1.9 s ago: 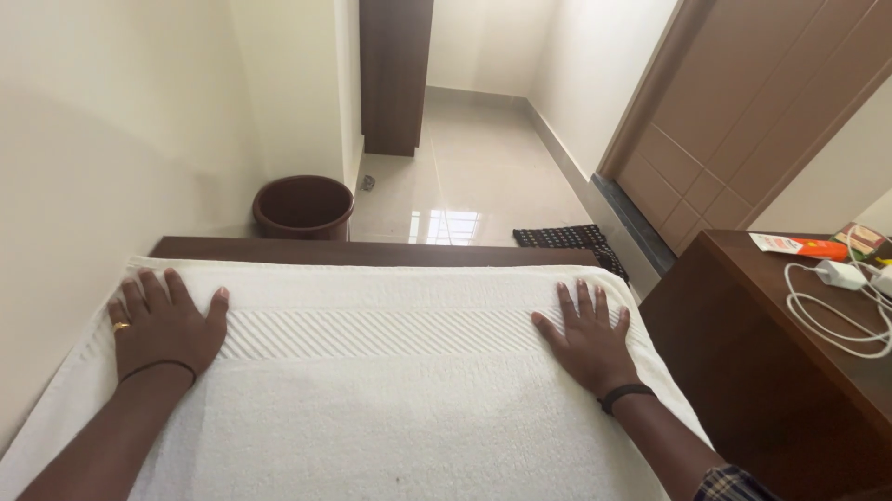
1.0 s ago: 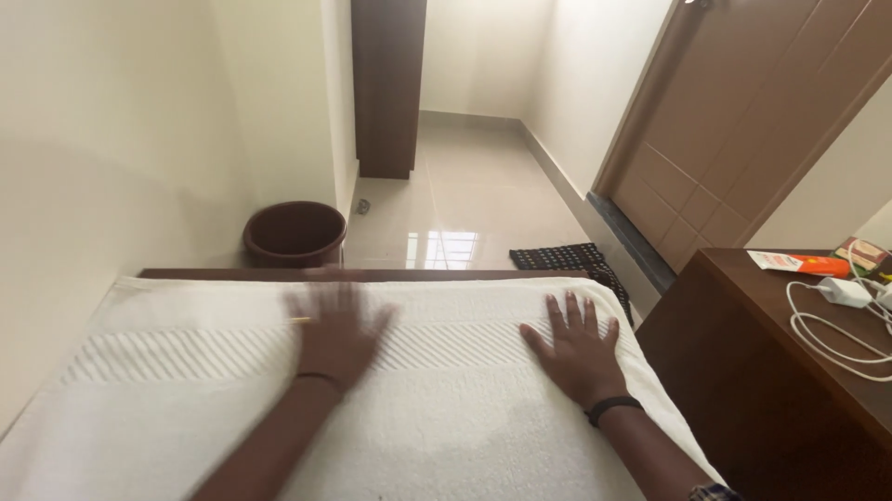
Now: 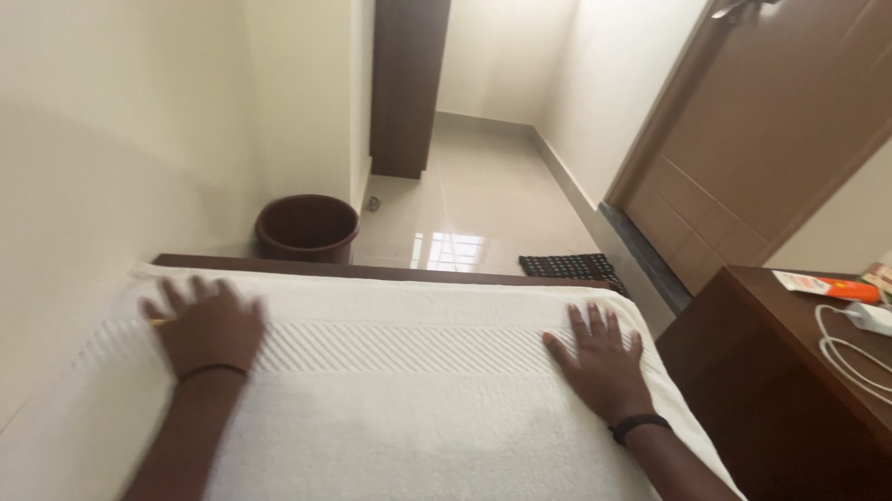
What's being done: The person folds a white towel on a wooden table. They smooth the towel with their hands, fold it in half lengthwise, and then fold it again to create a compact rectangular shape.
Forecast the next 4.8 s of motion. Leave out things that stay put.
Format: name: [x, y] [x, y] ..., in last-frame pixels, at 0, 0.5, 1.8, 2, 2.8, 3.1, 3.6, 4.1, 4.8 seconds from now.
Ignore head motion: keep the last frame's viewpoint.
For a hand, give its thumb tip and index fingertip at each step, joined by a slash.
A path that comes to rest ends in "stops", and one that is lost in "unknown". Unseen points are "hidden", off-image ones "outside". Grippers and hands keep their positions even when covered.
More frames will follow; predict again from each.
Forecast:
white towel: [390, 395] [380, 391] [390, 405] [391, 406] [387, 392] [392, 399] [397, 406] [389, 426] [397, 429]
left hand: [268, 299]/[221, 274] [387, 333]/[353, 287] [522, 417]/[496, 347] [424, 351]/[392, 298] [237, 296]/[169, 274] [242, 297]/[174, 274] [539, 406]/[509, 342] [228, 351]/[168, 322] [343, 356]/[307, 313]
right hand: [548, 343]/[575, 307] [545, 338]/[562, 304] [530, 333]/[551, 301] [528, 327]/[561, 299] [273, 422]/[345, 330] [474, 362]/[518, 316] [500, 358]/[538, 315] [498, 356]/[542, 322] [455, 364]/[488, 323]

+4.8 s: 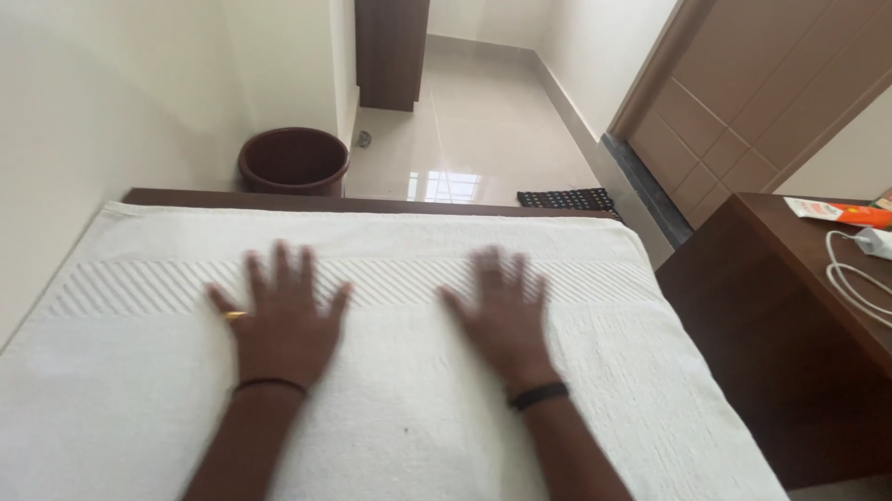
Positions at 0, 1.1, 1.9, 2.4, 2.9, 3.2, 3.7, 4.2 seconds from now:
left hand: [337, 288]/[297, 246] [240, 276]/[178, 247] [307, 278]/[257, 239] [402, 306]/[376, 256] [360, 287]/[321, 246] [317, 275]/[262, 238] [422, 321]/[403, 264] [414, 312]/[380, 258]
right hand: [450, 293]/[484, 254] [518, 279]/[551, 247] [483, 280]/[520, 244] [434, 297]/[462, 259] [475, 283]/[518, 252] [479, 282]/[518, 254] [402, 305]/[428, 262] [402, 308]/[439, 253]

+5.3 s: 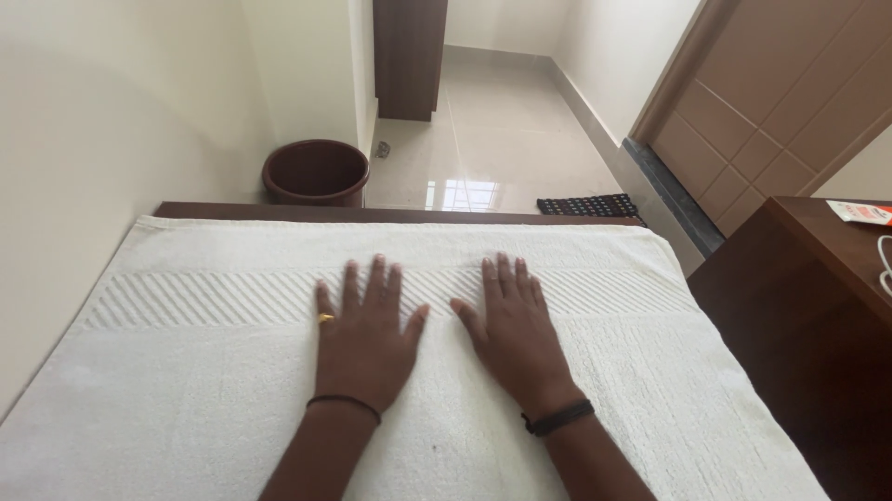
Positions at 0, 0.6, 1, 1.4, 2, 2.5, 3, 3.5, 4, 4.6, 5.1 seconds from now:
left hand: [423, 310]/[395, 262] [417, 310]/[398, 263] [260, 257]/[222, 220] [218, 251]/[174, 217] [217, 256]/[170, 221] [220, 253]/[175, 218] [215, 252]/[171, 217] [215, 255]/[170, 220] [215, 250]/[170, 215] [232, 248]/[190, 220] [418, 294]/[397, 251]
right hand: [458, 303]/[490, 262] [435, 319]/[435, 278] [435, 316]/[436, 273] [436, 315]/[448, 269] [587, 262]/[612, 232] [536, 253]/[574, 216] [360, 287]/[408, 238] [568, 283]/[598, 251] [543, 283]/[583, 245] [422, 311]/[461, 273] [458, 307]/[474, 272]

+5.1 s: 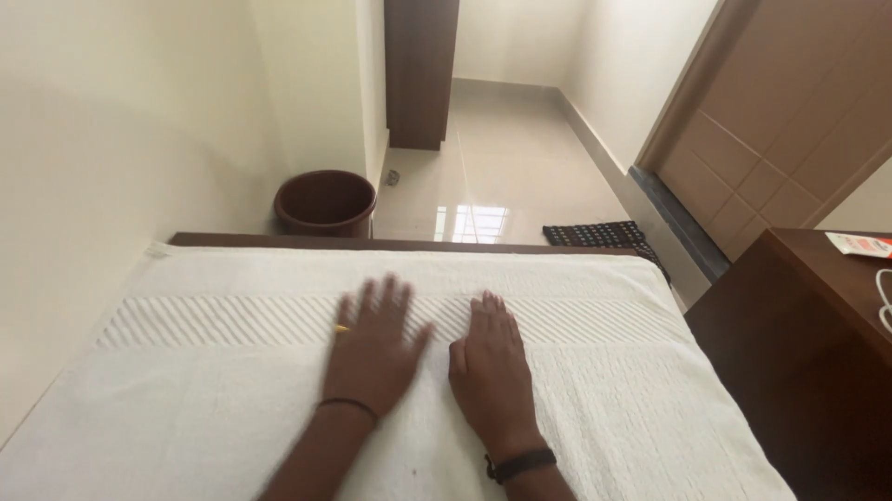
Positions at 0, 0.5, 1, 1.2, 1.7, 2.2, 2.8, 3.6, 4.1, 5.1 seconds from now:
left hand: [424, 324]/[404, 281] [206, 320]/[184, 275] [293, 302]/[254, 270] [434, 338]/[410, 291] [434, 351]/[420, 295] [441, 343]/[415, 294] [429, 356]/[416, 296] [252, 280]/[178, 256] stops
right hand: [464, 337]/[480, 302] [468, 340]/[481, 302] [461, 341]/[478, 304] [457, 338]/[476, 302] [419, 342]/[437, 305] [544, 314]/[596, 302] [408, 346]/[431, 302] [406, 352]/[448, 301] [300, 349]/[346, 286] [589, 292]/[619, 262]

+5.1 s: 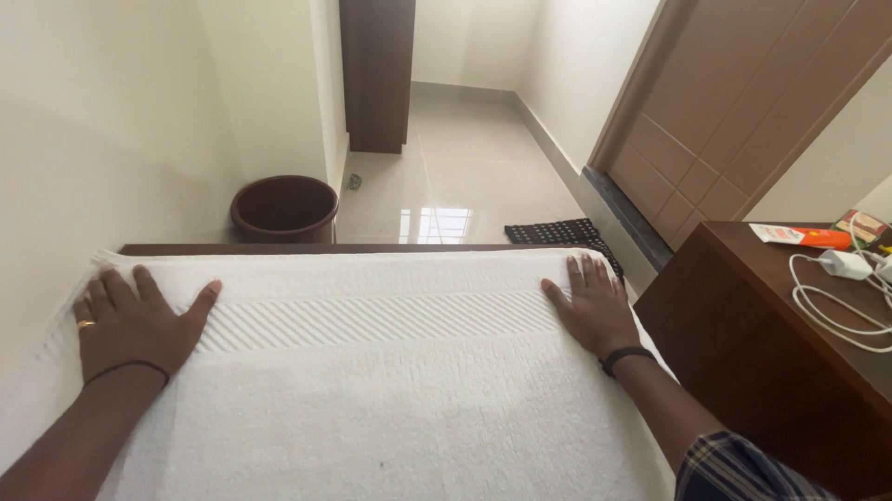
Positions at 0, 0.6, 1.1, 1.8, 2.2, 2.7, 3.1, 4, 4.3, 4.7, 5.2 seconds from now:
white towel: [376, 381] [372, 383] [368, 384] [372, 381] [374, 383] [371, 395] [364, 402] [368, 419] [373, 416] [374, 427] [376, 445]
left hand: [210, 290]/[128, 266] [389, 311]/[371, 264] [173, 297]/[128, 264] [174, 302]/[127, 268] [166, 306]/[119, 270] [337, 341]/[324, 298] [232, 394]/[199, 340] [181, 394]/[134, 347] [181, 393]/[134, 347] [168, 402]/[120, 356] [416, 429]/[387, 375]
right hand: [542, 286]/[570, 257] [542, 286]/[570, 256] [544, 285]/[571, 257] [372, 319]/[412, 273] [548, 309]/[572, 275] [545, 312]/[572, 279] [547, 313]/[572, 281] [446, 434]/[474, 365] [599, 412]/[607, 358] [608, 416]/[618, 364] [605, 411]/[616, 360]

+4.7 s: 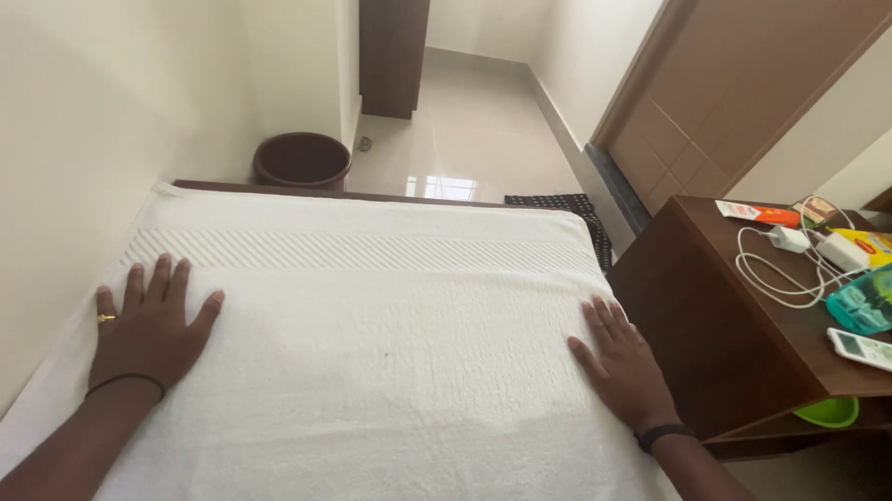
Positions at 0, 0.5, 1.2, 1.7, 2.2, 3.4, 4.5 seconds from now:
white towel: [378, 334] [379, 349] [375, 342] [384, 334] [387, 336] [381, 319] [383, 315]
left hand: [213, 300]/[175, 261] [412, 338]/[391, 295] [167, 373]/[134, 318] [171, 367]/[141, 313] [168, 383]/[143, 324] [248, 265]/[210, 229] [253, 263]/[210, 228]
right hand: [571, 342]/[586, 303] [570, 338]/[586, 301] [564, 338]/[584, 301] [278, 337]/[334, 277] [513, 295]/[547, 264] [533, 293]/[569, 267] [525, 260]/[554, 232]

